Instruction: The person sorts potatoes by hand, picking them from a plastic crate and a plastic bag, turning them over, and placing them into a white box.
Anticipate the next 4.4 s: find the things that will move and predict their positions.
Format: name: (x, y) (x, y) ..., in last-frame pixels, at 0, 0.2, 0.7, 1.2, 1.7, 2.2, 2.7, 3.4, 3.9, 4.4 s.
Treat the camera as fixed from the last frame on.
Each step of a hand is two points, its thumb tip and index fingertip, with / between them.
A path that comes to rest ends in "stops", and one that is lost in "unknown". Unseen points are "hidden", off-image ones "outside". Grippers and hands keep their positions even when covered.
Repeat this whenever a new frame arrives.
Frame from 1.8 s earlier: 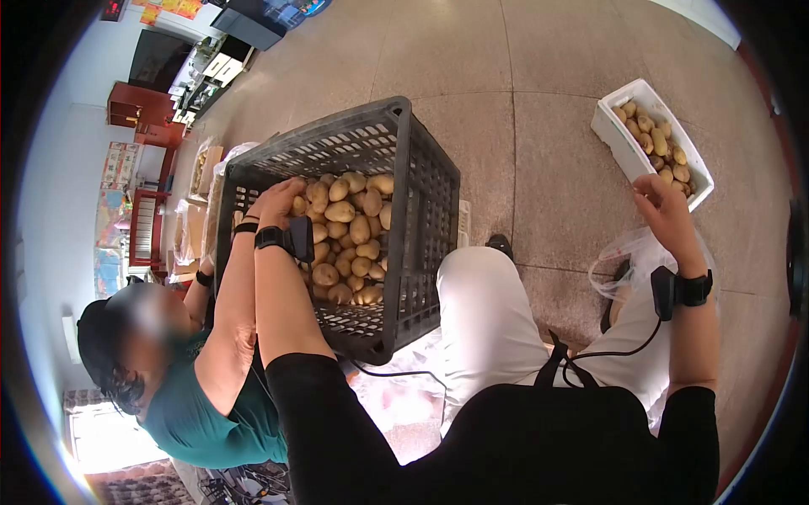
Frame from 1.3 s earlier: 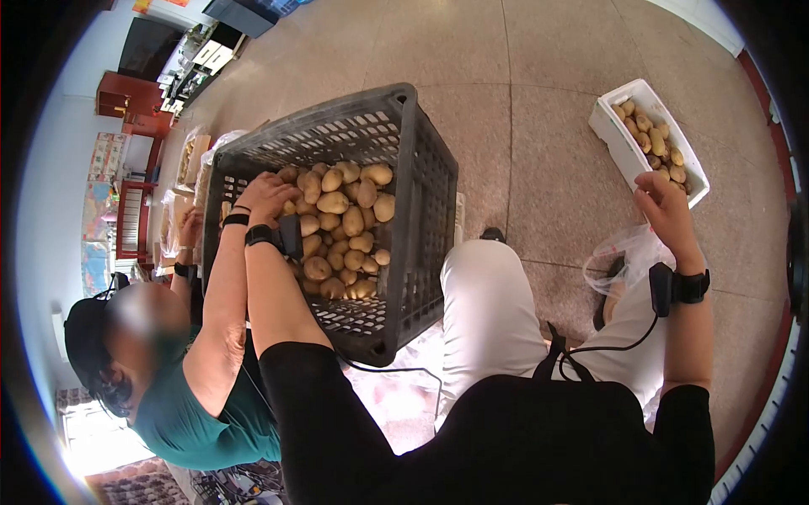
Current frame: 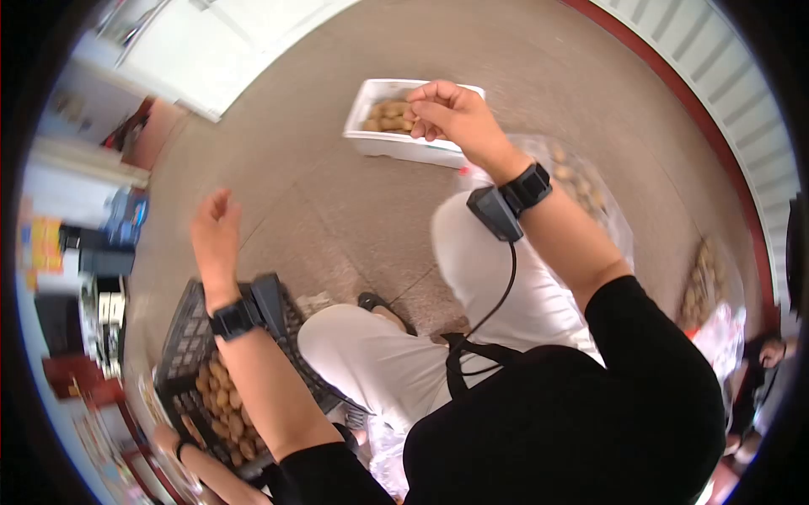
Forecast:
pair of yellow-brown potatoes: hidden hidden (558, 238) (559, 240) (554, 240) (549, 242) (525, 203) (454, 107) (328, 205) (326, 208)
left hand: (233, 204)/(225, 191) (313, 212)/(306, 201) (338, 213)/(329, 202) (342, 210)/(330, 200) (340, 210)/(328, 199) (339, 215)/(329, 202) (341, 211)/(329, 202) (338, 201)/(330, 194) (290, 190)/(306, 184) (318, 198)/(320, 184)
right hand: (418, 105)/(412, 103) (534, 147)/(527, 148) (549, 259)/(546, 264) (573, 237)/(585, 230) (561, 242)/(565, 238) (550, 237)/(550, 243) (548, 234)/(547, 240) (441, 108)/(444, 105) (318, 210)/(314, 190) (324, 213)/(317, 192)

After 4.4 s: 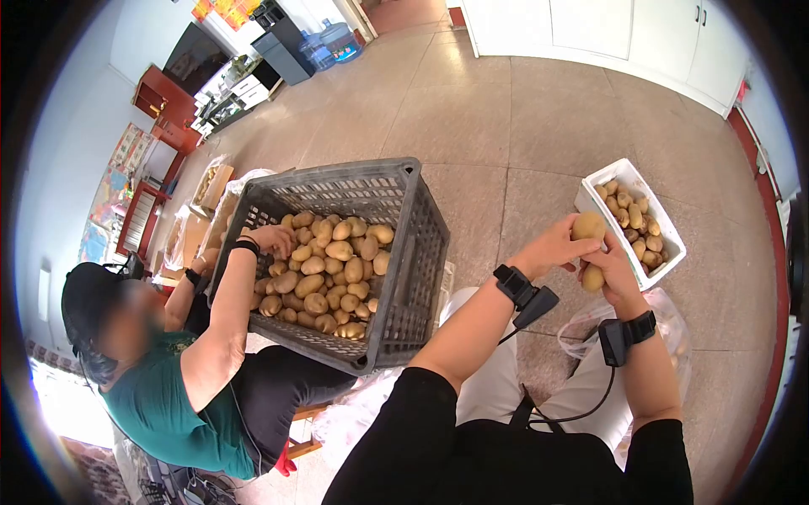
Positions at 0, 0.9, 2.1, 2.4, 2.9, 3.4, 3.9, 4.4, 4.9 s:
pair of yellow-brown potatoes: (589, 249) (582, 224) (281, 142) (286, 201) (313, 223) (304, 222) hidden hidden hidden
left hand: (600, 241)/(594, 225) (580, 220)/(580, 214) (284, 127)/(293, 130) (292, 188)/(291, 200) (321, 229)/(296, 221) (286, 194)/(278, 191) (405, 76)/(395, 67) (522, 227)/(517, 216) (532, 223)/(526, 213)
right hand: (584, 250)/(586, 227) (608, 235)/(597, 222) (620, 237)/(621, 224) (615, 234)/(614, 223) (607, 229)/(606, 219) (605, 233)/(604, 224) (604, 233)/(607, 227) (592, 233)/(592, 228) (704, 265)/(701, 258)

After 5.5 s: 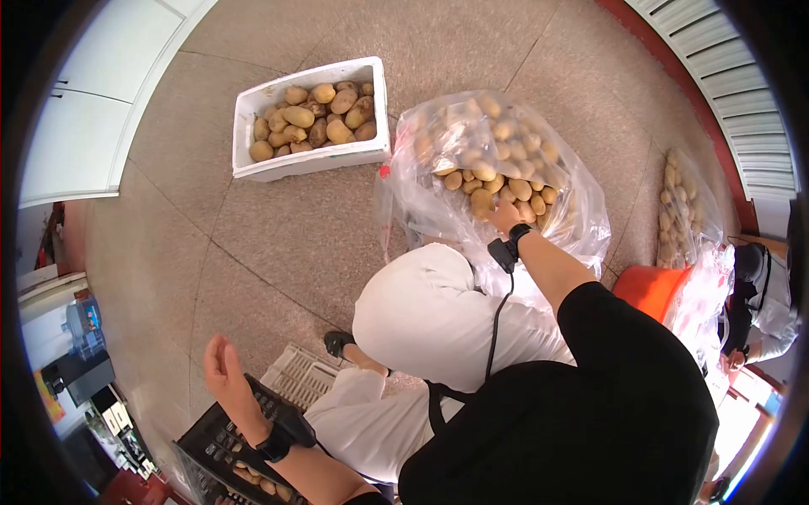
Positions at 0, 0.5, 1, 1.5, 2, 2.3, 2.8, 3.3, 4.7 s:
large oblong potato: (482, 202) (474, 201) (452, 137) (180, 353) (201, 373) (206, 392) (116, 473) (230, 493) hidden
left hand: (228, 346)/(219, 335) (236, 332)/(229, 322) (231, 356)/(221, 343) (230, 354)/(229, 336) (207, 378)/(216, 342) (212, 395)/(204, 351) (112, 474)/(104, 449) (219, 500)/(224, 496) (195, 386)/(186, 376)
right hand: (484, 213)/(494, 212) (466, 202)/(479, 202) (471, 98)/(437, 136) (167, 294)/(178, 309) (214, 377)/(199, 332) (235, 385)/(199, 348) (217, 376)/(194, 344) (216, 368)/(196, 334) (211, 244)/(199, 223)

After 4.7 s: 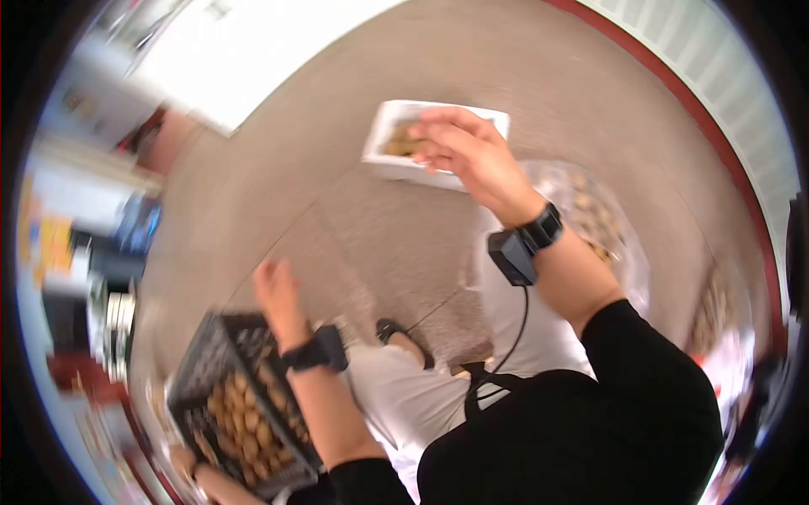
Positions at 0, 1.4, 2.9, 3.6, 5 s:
clear plastic bag of potatoes with red print: (584, 225) (574, 248) (568, 246) stops
left hand: (282, 265)/(274, 258) (310, 231)/(306, 227) (339, 217)/(334, 212) (330, 223)/(329, 218) (336, 225)/(331, 217)
right hand: (437, 132)/(425, 125) (652, 264)/(655, 256) (593, 273)/(597, 260) (558, 276)/(565, 278) (525, 209)/(523, 208)

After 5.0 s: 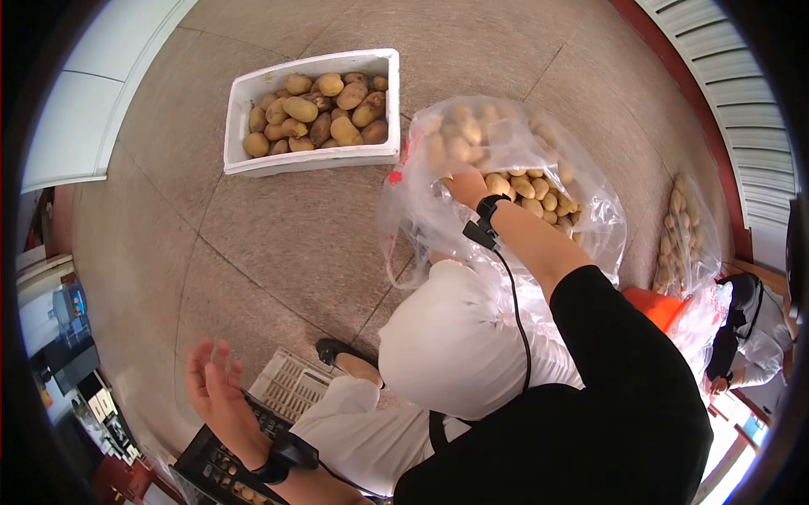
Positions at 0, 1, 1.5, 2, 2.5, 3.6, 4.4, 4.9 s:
clear plastic bag of potatoes with red print: (506, 189) (506, 189) (506, 189) (515, 198) (484, 193) stops
left hand: (208, 366)/(198, 347) (206, 346)/(199, 326) (208, 358)/(201, 338) (201, 378)/(195, 357) (205, 380)/(199, 358) (222, 445)/(217, 422) (201, 446)/(211, 412) (226, 468)/(186, 429)
right hand: (447, 176)/(444, 174) (419, 154)/(419, 138) (413, 173)/(415, 155) (468, 223)/(466, 215) (411, 200)/(416, 188) (181, 441)/(181, 431) (233, 436)/(190, 444) (219, 457)/(190, 409)

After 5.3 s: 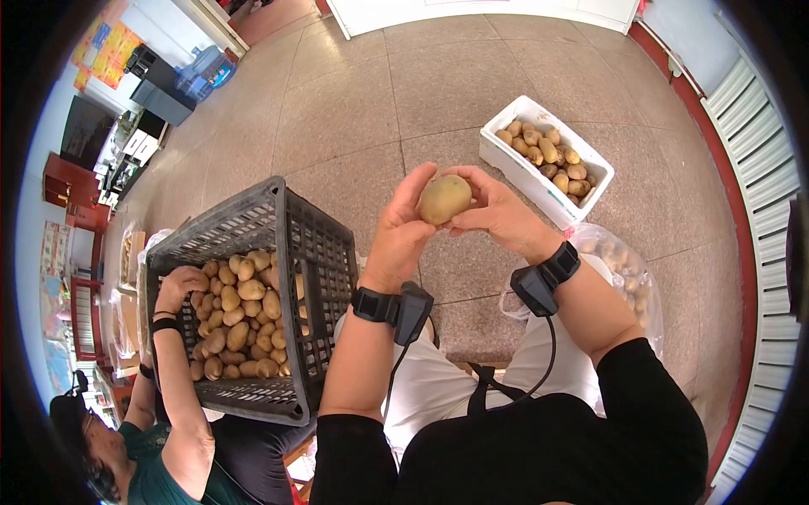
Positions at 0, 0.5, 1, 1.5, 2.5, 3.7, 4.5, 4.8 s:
large greenish potato: (445, 199) (438, 208) (383, 201) (231, 117) (232, 263) hidden hidden hidden
left hand: (434, 228)/(433, 168) (425, 195)/(448, 192) (381, 181)/(386, 179) (212, 90)/(229, 88) (222, 258)/(228, 255) (317, 108)/(281, 73) (394, 202)/(378, 180) (394, 190)/(372, 174)
right hand: (458, 220)/(444, 180) (456, 224)/(436, 186) (469, 200)/(460, 166) (475, 194)/(469, 163) (459, 202)/(451, 174) (473, 204)/(465, 179) (442, 190)/(450, 166) (524, 141)/(527, 129)

